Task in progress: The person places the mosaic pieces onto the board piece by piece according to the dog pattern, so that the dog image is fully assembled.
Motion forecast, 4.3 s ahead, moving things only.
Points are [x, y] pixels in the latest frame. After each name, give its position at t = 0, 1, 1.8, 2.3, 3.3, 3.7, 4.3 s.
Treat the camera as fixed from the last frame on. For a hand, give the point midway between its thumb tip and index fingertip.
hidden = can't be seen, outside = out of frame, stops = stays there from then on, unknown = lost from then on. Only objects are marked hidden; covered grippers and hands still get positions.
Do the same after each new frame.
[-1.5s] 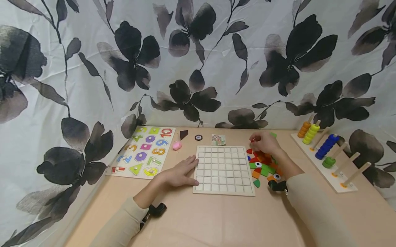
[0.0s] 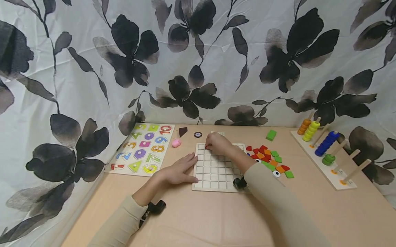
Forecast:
orange square tile: [260, 156] [260, 156] [221, 138] [214, 145] stops
red quarter-circle tile: [263, 148] [263, 148] [263, 148] [263, 148] [263, 145] [263, 144] [223, 137]
right hand: [205, 147] [259, 155] [221, 139] [212, 145] [262, 142] [262, 144] [223, 137]

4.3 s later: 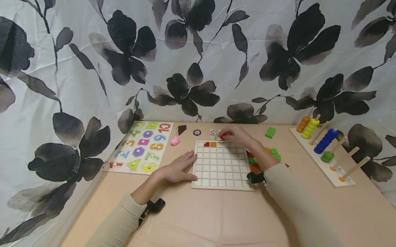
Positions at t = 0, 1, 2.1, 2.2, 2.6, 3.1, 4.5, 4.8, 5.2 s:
red quarter-circle tile: hidden hidden [258, 145] [254, 141] [207, 139] [200, 148] stops
right hand: [221, 137] [225, 137] [255, 144] [251, 140] [207, 139] [198, 149] [257, 158] [256, 159] [253, 153]

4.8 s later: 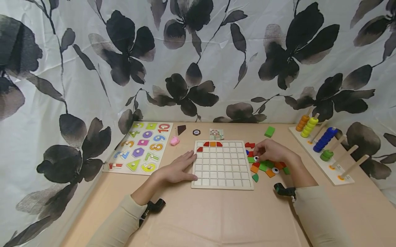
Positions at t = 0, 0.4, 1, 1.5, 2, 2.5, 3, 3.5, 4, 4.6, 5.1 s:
round white eye tile: [256, 158] [254, 152] [208, 146] stops
red triangle tile: [251, 154] [251, 154] [251, 154] [251, 154] [251, 154] [251, 154] [251, 154] [251, 154] [251, 153] [253, 152] [225, 138]
right hand: [256, 159] [252, 153] [207, 146] [203, 149] [203, 150] [239, 136] [268, 153] [253, 152] [251, 155] [253, 155] [226, 138]

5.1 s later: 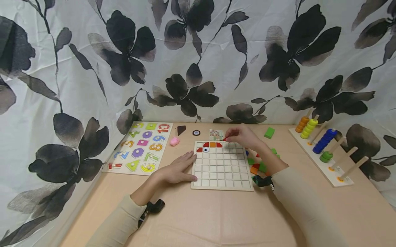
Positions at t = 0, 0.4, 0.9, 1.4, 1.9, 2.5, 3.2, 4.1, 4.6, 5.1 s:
red triangle tile: [225, 139] [213, 146] [212, 150] stops
round white eye tile: [276, 173] [276, 173] [276, 173] [276, 173] [276, 173] [277, 174] [228, 141] [219, 150] stops
right hand: [226, 140] [212, 147] [211, 152] [223, 144] [269, 167] [276, 174] [226, 141] [218, 150] [241, 137] [251, 147]

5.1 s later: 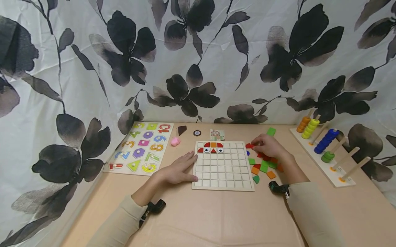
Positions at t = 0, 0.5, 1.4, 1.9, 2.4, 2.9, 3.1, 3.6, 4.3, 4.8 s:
red quarter-circle tile: [252, 145] [245, 140] [226, 150] stops
green square tile: [274, 151] [274, 151] [274, 151] [274, 152] [273, 153] [265, 145] [239, 139] [200, 154] [197, 158] [197, 158]
right hand: [252, 146] [244, 139] [224, 152] [246, 142] [271, 153] [262, 144] [239, 139] [199, 152] [196, 157] [196, 158]

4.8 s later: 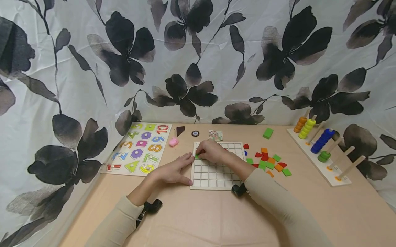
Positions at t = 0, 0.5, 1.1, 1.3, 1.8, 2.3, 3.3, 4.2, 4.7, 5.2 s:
red quarter-circle tile: [246, 146] [246, 146] [246, 146] [246, 146] [220, 144] [205, 156] stops
red triangle tile: [257, 155] [257, 155] [257, 155] [257, 155] [257, 155] [257, 155] hidden [257, 154] [247, 145] [224, 147]
right hand: [196, 157] [226, 141] [246, 146] [246, 146] [219, 147] [204, 158] [214, 150] [256, 155] [246, 145] [222, 148]

